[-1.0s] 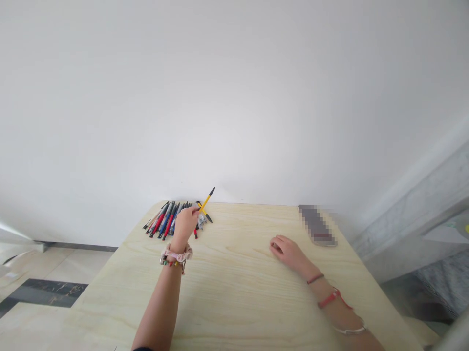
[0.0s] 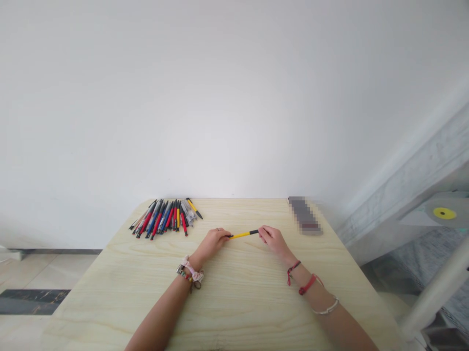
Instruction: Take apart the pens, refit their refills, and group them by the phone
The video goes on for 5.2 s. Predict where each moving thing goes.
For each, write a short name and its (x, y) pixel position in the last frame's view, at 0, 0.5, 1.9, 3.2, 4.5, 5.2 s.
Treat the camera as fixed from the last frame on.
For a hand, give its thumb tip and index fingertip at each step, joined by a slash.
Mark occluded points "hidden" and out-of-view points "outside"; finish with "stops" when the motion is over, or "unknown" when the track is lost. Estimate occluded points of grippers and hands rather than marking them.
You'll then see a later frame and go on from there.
yellow and black pen: (243, 235) (242, 238) (239, 240) (236, 237) (224, 229) (228, 228)
left hand: (228, 236)/(233, 236) (234, 242)/(237, 239) (231, 240)/(231, 247) (228, 238)/(228, 243) (221, 232)/(222, 222) (226, 229)/(228, 231)
right hand: (259, 228)/(261, 238) (260, 227)/(263, 238) (259, 232)/(259, 237) (258, 233)/(259, 235) (271, 223)/(272, 223) (266, 231)/(266, 229)

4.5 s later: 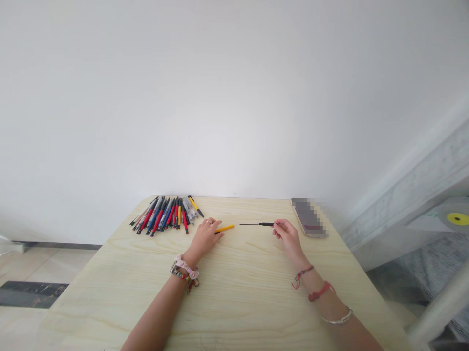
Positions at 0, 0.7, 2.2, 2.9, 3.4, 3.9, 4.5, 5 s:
black pen tip section: (267, 224) (263, 227) (258, 231) stops
thin pen refill: (250, 224) (241, 223) (241, 232) (241, 232) (240, 232) (240, 232) (243, 233) (246, 233)
left hand: (222, 231)/(223, 222) (227, 229)/(230, 230) (231, 236)/(228, 234) (234, 236)/(232, 234) (231, 235)/(231, 237) (228, 233)/(228, 235) (233, 234)/(236, 234) (234, 234)/(236, 235)
right hand: (274, 223)/(275, 224) (268, 232)/(268, 230) (261, 238)/(260, 236) (264, 239)/(262, 239) (262, 236)/(262, 239) (267, 230)/(263, 230) stops

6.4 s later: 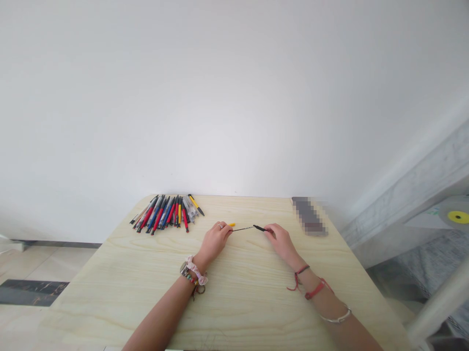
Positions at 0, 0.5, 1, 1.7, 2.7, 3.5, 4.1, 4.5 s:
yellow and black pen: (231, 225) (231, 225) (231, 225) (231, 225) (227, 227) (227, 223) (241, 232) (243, 234)
left hand: (231, 230)/(233, 232) (229, 230)/(230, 231) (230, 230)/(231, 231) (232, 231)/(234, 233) (221, 228)/(221, 227) (221, 224)/(222, 224) (232, 232)/(232, 231) (234, 234)/(237, 232)
right hand: (266, 231)/(263, 230) (268, 228)/(264, 228) (268, 228)/(264, 229) (266, 230)/(261, 230) (269, 228)/(265, 228) (269, 228)/(264, 228) (263, 233)/(259, 233) (262, 233)/(260, 240)

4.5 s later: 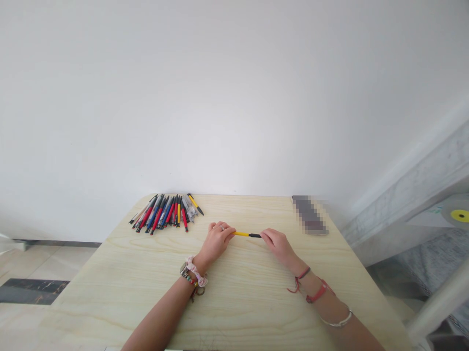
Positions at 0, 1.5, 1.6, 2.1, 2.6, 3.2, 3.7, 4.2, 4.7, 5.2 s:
yellow and black pen: (242, 234) (242, 232) (243, 234) (243, 235) (242, 232) (243, 233) (245, 228) (247, 239) (275, 231) (281, 233)
left hand: (233, 233)/(236, 232) (234, 232)/(236, 231) (235, 232)/(237, 231) (235, 233)/(237, 232) (234, 231)/(234, 231) (235, 234)/(235, 230) (223, 222)/(231, 221) (247, 254)/(252, 247) (223, 218)/(226, 221) (222, 218)/(226, 221)
right hand: (262, 233)/(260, 239) (261, 234)/(261, 239) (262, 231)/(264, 243) (261, 232)/(268, 246) (261, 231)/(262, 238) (262, 234)/(261, 238) (265, 229)/(262, 233) (252, 245)/(247, 231) (296, 217)/(278, 228) (300, 215)/(289, 226)

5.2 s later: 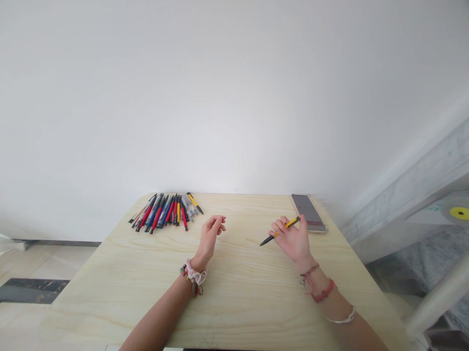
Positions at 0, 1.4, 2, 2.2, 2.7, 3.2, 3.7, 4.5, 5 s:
yellow and black pen: (281, 231) (267, 230) (245, 241) (243, 245) (250, 248) (257, 243) (274, 221) (275, 212) (279, 217)
left hand: (222, 217)/(225, 219) (243, 234)/(245, 234) (241, 232)/(240, 231) (237, 236)/(238, 234) (248, 258)/(242, 257) (241, 243)/(238, 248) (237, 240)/(235, 244) (234, 237)/(234, 241) (207, 208)/(203, 208)
right hand: (300, 213)/(289, 224) (271, 225)/(263, 224) (248, 246)/(242, 243) (245, 250)/(242, 252) (249, 243)/(255, 249) (257, 241)/(260, 246) (274, 218)/(276, 220) (269, 217)/(273, 220) (253, 243)/(256, 249)

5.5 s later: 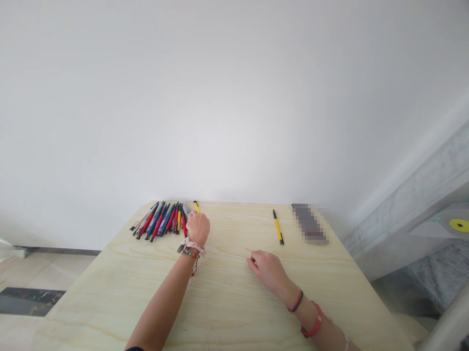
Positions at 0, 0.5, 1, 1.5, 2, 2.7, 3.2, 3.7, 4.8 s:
yellow and black pen: (198, 209) (237, 229) (237, 243) (241, 245) (239, 263) (245, 253) (239, 266) (247, 256) (248, 252)
left hand: (203, 217)/(202, 219) (218, 214)/(219, 215) (232, 233)/(235, 228) (244, 249)/(242, 252) (245, 263)/(242, 273) (246, 256)/(246, 259) (248, 263)/(244, 275) (250, 258)/(248, 270) (247, 254)/(247, 257)
right hand: (250, 258)/(253, 264) (250, 249)/(250, 239) (244, 249)/(242, 257) (256, 239)/(262, 252) (256, 244)/(263, 258) (258, 236)/(267, 251) (259, 243)/(266, 259) (257, 239)/(265, 257) (259, 235)/(266, 253)

